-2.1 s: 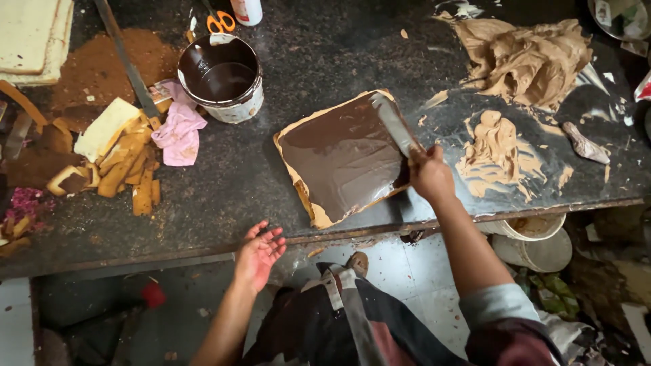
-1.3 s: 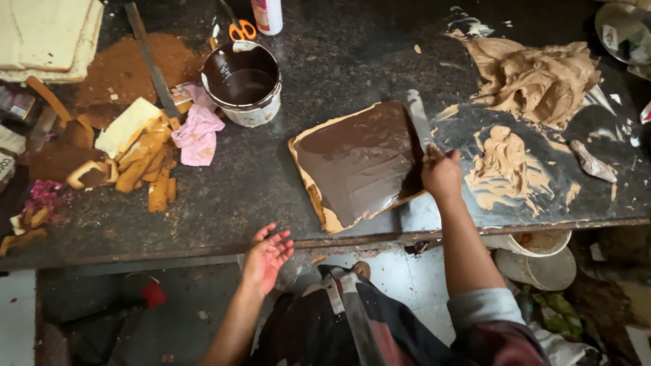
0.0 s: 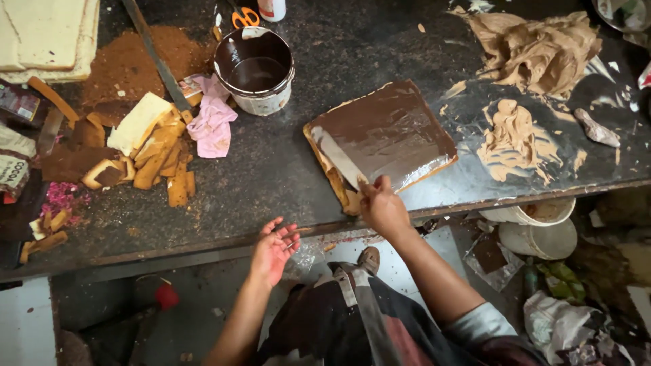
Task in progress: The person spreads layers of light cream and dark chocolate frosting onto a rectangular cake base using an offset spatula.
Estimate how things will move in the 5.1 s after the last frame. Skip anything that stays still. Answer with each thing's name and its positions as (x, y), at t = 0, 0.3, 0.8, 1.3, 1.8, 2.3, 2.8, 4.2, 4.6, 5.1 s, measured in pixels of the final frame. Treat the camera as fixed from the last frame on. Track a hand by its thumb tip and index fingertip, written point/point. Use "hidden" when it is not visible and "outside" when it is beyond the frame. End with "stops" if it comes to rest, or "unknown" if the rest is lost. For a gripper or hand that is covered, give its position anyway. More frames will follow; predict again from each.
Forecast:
offset spatula: (346, 166) (344, 179) (346, 206) (356, 214) (372, 208) (403, 180) (472, 155) (473, 130) (464, 120) (457, 147)
left hand: (281, 239)/(280, 219) (280, 241)/(281, 220) (282, 239)/(285, 218) (289, 237)/(292, 217) (293, 231)/(295, 213) (301, 227)/(304, 207) (300, 219)/(300, 202) (299, 232)/(294, 215) (349, 230)/(354, 214) (333, 211)/(332, 193)
right hand: (365, 198)/(359, 181) (366, 217)/(362, 196) (372, 240)/(366, 222) (382, 255)/(376, 235) (396, 245)/(392, 229) (421, 224)/(420, 202) (473, 186)/(479, 172) (464, 146)/(469, 132) (449, 152)/(452, 143) (450, 174)/(453, 157)

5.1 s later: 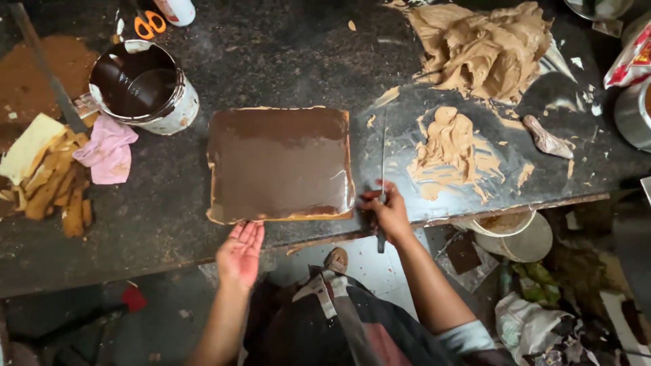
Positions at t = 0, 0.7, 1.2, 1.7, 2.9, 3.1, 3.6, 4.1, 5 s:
offset spatula: (384, 171) (350, 212) (392, 196) (379, 75) (346, 149) (332, 144) (353, 246) (358, 220) (337, 79)
rectangular chocolate-frosted cake: (281, 164) (271, 164) (271, 164) (271, 164) (283, 171) (281, 172) (279, 175) (266, 169) (267, 171)
left hand: (242, 242)/(246, 220) (291, 250)/(312, 231) (283, 249)/(304, 229) (251, 245)/(247, 222) (209, 226)/(227, 218) (216, 230)/(228, 220) (209, 241)/(221, 230) (226, 264)/(238, 256) (213, 243)/(207, 230)
right hand: (373, 201)/(380, 182) (345, 248)/(350, 225) (389, 251)/(397, 240) (370, 107)/(372, 99) (343, 172)/(348, 149) (334, 168)/(338, 152) (357, 296)/(356, 272) (367, 272)/(370, 245) (342, 117)/(338, 109)

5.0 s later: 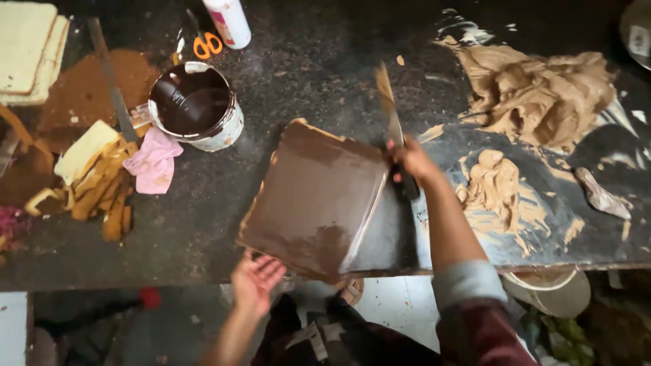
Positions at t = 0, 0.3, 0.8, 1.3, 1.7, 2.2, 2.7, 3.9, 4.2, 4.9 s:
offset spatula: (393, 117) (415, 205) (377, 196) (419, 257) (403, 276) (384, 102) (379, 142) (368, 240) (425, 255) (443, 264)
rectangular chocolate-frosted cake: (314, 199) (308, 197) (302, 200) (302, 200) (302, 200) (302, 200) (298, 202) (298, 197) (301, 198) (303, 200)
left hand: (255, 264)/(248, 249) (220, 181)/(224, 168) (222, 227)/(238, 221) (214, 234)/(231, 228) (207, 257)/(218, 255) (251, 277)/(262, 267) (225, 245)/(233, 233) (228, 249)/(247, 235) (229, 248)/(248, 235) (231, 245)/(248, 233)
right hand: (393, 153)/(390, 145) (407, 238)/(419, 209) (373, 215)/(379, 197) (415, 308)/(421, 278) (407, 327)/(414, 300) (381, 139)/(379, 123) (389, 182)/(379, 163) (371, 282)/(372, 268) (427, 301)/(427, 273) (432, 296)/(448, 279)

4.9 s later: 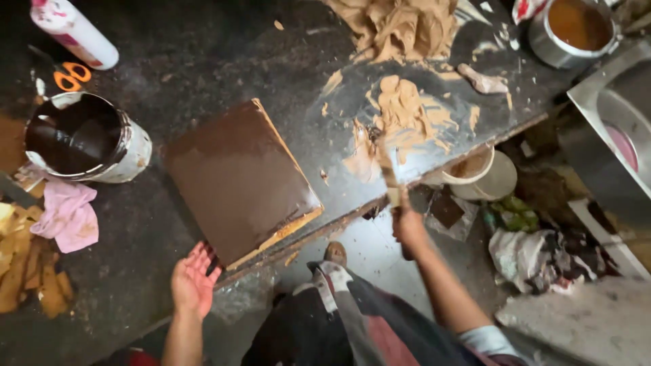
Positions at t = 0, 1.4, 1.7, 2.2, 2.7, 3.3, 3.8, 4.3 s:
offset spatula: (392, 183) (439, 116) (406, 128) (341, 189) (409, 116) (346, 197) (368, 154) (381, 163)
white bucket of dark chocolate: (86, 138) (86, 138) (86, 138) (86, 138) (86, 138) (86, 138) (86, 138) (54, 122)
left hand: (190, 258)/(203, 242) (189, 246)/(194, 239) (185, 253)/(189, 241) (178, 249)/(183, 234) (182, 248)/(187, 237) (183, 252)/(185, 237) (109, 215)/(121, 203) (107, 163)/(120, 161)
right hand: (395, 214)/(401, 193) (453, 154)/(443, 127) (433, 140)/(428, 128) (372, 219)/(369, 201) (438, 149)/(425, 130) (386, 222)/(377, 196) (403, 177)/(391, 164) (393, 195)/(401, 208)

